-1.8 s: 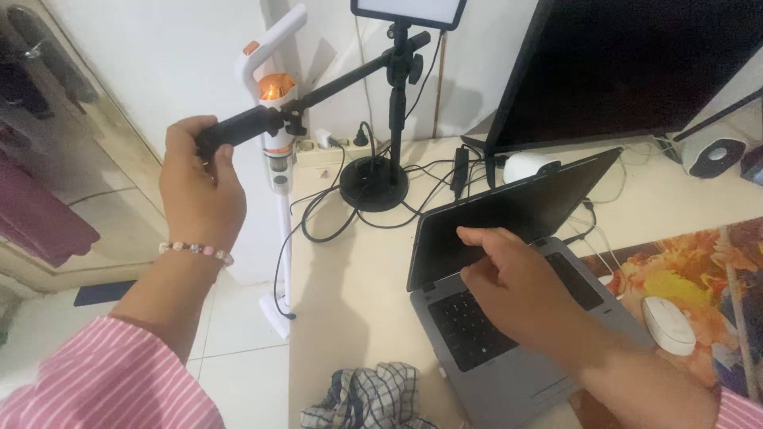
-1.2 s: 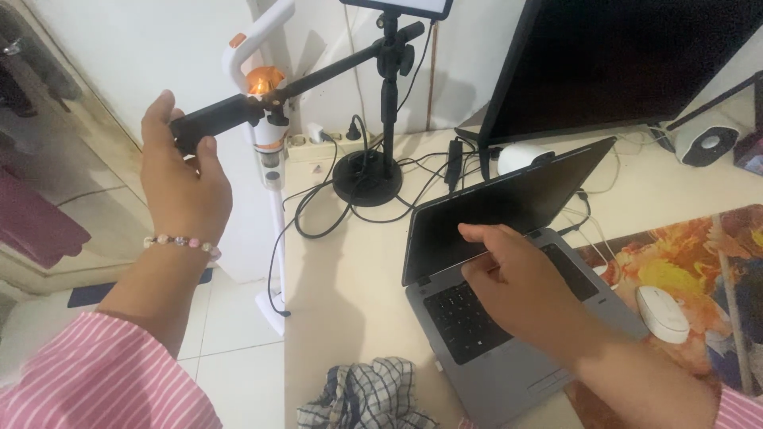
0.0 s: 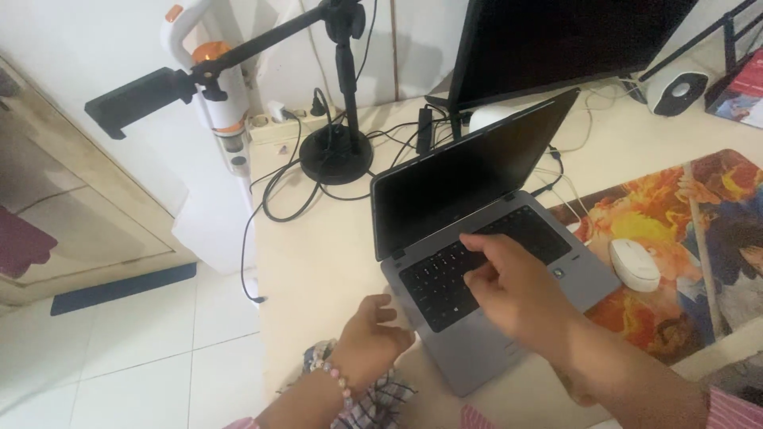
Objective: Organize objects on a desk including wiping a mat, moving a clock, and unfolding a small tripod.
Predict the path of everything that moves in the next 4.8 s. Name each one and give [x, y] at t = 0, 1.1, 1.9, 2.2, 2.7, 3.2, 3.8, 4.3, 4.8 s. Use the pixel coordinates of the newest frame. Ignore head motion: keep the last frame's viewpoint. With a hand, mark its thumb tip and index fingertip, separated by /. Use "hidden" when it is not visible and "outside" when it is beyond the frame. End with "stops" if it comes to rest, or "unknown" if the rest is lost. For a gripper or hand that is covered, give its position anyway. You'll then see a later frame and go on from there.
grey laptop: [471, 238] [528, 218] [538, 221] [531, 215] [500, 218] [479, 225] [471, 226] [460, 216] [444, 216]
left hand: [411, 331]/[384, 301] [461, 312]/[417, 299] [451, 301]/[416, 295] [443, 288]/[423, 292] [425, 289]/[421, 300] [416, 289]/[411, 296] [407, 284]/[393, 296] [389, 273]/[380, 281] [371, 270]/[362, 278]
right hand: [465, 277]/[464, 238] [582, 262]/[571, 231] [617, 259]/[604, 246] [611, 252]/[598, 236] [591, 250]/[586, 245] [589, 249]/[579, 249] [582, 242]/[571, 248] [560, 241]/[556, 244] [552, 252]/[544, 250]

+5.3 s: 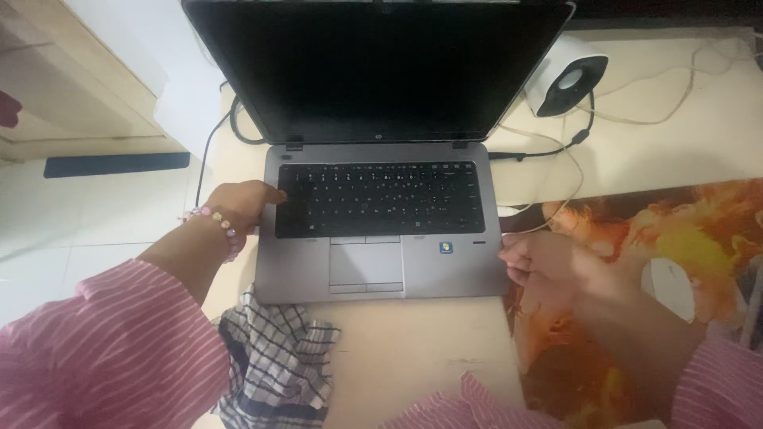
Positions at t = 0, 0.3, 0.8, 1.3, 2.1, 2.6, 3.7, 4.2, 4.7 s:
grey laptop: [378, 161] [380, 162] [378, 163] [380, 151] [373, 144] [383, 151] stops
checkered cloth: [277, 361] [277, 361] [277, 361] [277, 361] [277, 361] [277, 361] [359, 361] [345, 376] [360, 362]
left hand: [285, 193]/[278, 201] [280, 195]/[272, 202] [283, 205]/[276, 210] [292, 204]/[274, 202] [299, 219]/[267, 199] [326, 286]/[257, 234] [360, 337]/[319, 316] [308, 341]/[282, 322] [334, 328]/[306, 322]
right hand: [506, 252]/[507, 241] [505, 253]/[503, 245] [507, 240]/[506, 240] [501, 256]/[501, 240] [495, 258]/[489, 241] [481, 283]/[476, 240] [538, 308]/[523, 261] [523, 329]/[504, 273] [523, 318]/[506, 271]

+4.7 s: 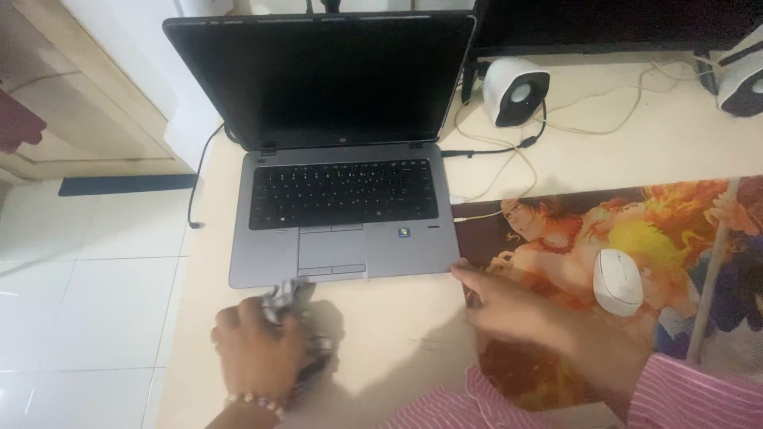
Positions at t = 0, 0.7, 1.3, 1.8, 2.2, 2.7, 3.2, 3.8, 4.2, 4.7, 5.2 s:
checkered cloth: [286, 334] [378, 331] [440, 327] [551, 307] [519, 295] [529, 292] [583, 369] [625, 344] [672, 310] [739, 282] [721, 293]
white computer mouse: [618, 281] [618, 281] [618, 281] [618, 281] [618, 281] [618, 281] [595, 278] [590, 264] [553, 250] [511, 266] [515, 281]
left hand: [282, 318]/[258, 314] [395, 350]/[383, 284] [443, 353]/[438, 294] [510, 279]/[491, 259] [459, 350]/[450, 290] [462, 346]/[459, 287] [586, 333]/[629, 301] [619, 304]/[627, 282] [588, 297]/[599, 271] [533, 312]/[552, 286] [539, 317]/[552, 274]
right hand: [471, 312]/[457, 269] [460, 331]/[445, 275] [508, 343]/[494, 288] [531, 300]/[530, 255] [493, 349]/[479, 279] [537, 344]/[509, 298] [602, 383]/[553, 344] [638, 369]/[602, 350] [684, 343]/[645, 316] [720, 325]/[700, 285] [672, 310]/[647, 279]

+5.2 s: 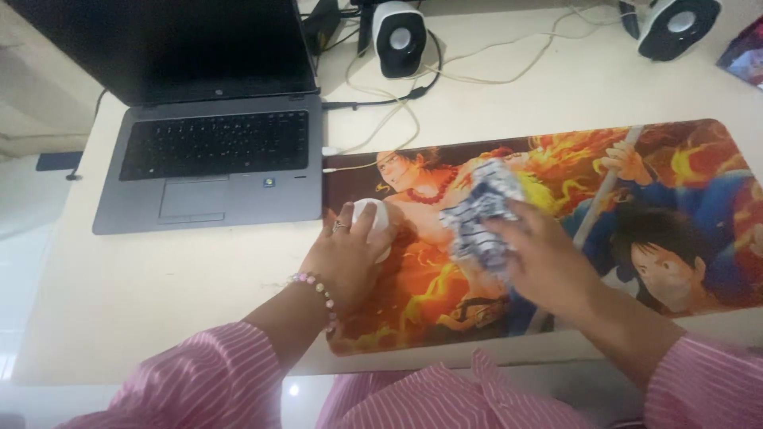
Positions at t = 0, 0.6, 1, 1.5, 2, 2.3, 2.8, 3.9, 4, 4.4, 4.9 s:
checkered cloth: [486, 220] [396, 211] [402, 192] [495, 168] [427, 155] [423, 157] [454, 145] [488, 80] [503, 78] [564, 82] [554, 112]
white computer mouse: [370, 228] [358, 229] [363, 230] [360, 239] [348, 239] [340, 240] [329, 240] stops
left hand: [373, 259]/[391, 218] [363, 263]/[370, 211] [348, 257]/[368, 216] [358, 239]/[363, 212] [397, 216]/[394, 172] [396, 212]/[387, 162] [420, 199]/[411, 156] [445, 170]/[428, 131] [447, 168]/[430, 125] [435, 173]/[428, 128] [426, 170]/[412, 137]
right hand: [509, 254]/[487, 223] [418, 241]/[383, 220] [433, 212]/[390, 188] [510, 178]/[494, 157] [445, 204]/[414, 171] [445, 214]/[412, 187] [495, 189]/[452, 161] [505, 101]/[490, 83] [518, 99]/[505, 80] [571, 108]/[563, 86] [562, 141]/[549, 123]

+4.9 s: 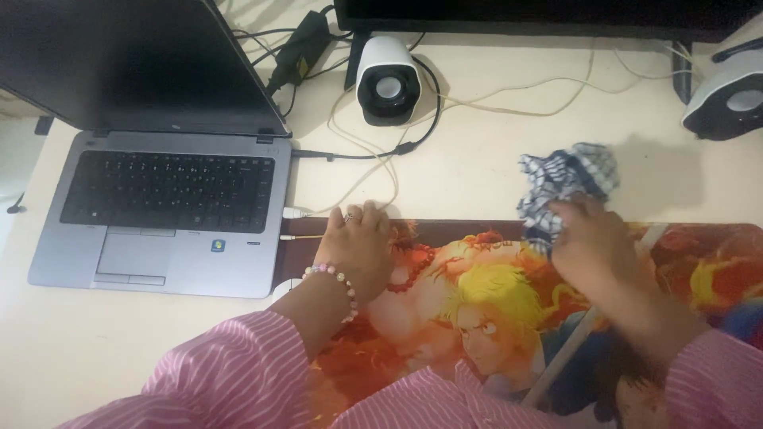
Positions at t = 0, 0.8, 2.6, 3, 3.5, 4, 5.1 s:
checkered cloth: [564, 191] [589, 204] hidden outside [634, 415] outside outside
left hand: [387, 254]/[378, 208] [435, 290]/[426, 230] [441, 389]/[449, 327] [443, 406]/[455, 347] [427, 410]/[450, 359] outside/[438, 374] [471, 415]/[491, 375]
right hand: [567, 231]/[556, 203] [606, 264]/[588, 223] unknown

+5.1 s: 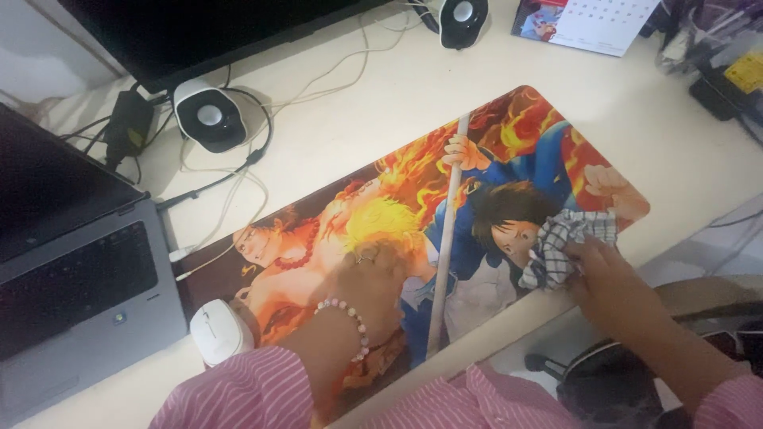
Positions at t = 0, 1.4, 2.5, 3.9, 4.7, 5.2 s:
checkered cloth: [566, 248] [664, 163] [634, 102] [697, 159] [716, 159] [730, 153]
left hand: [398, 302]/[397, 266] [517, 236]/[510, 189] [543, 206]/[536, 160] [579, 205]/[588, 168] [581, 197]/[589, 165] [570, 214]/[572, 174]
right hand: [573, 280]/[571, 250] [668, 188]/[663, 165] [636, 127]/[628, 95] [710, 194]/[680, 167] [733, 180]/[716, 156] [743, 183]/[738, 146]

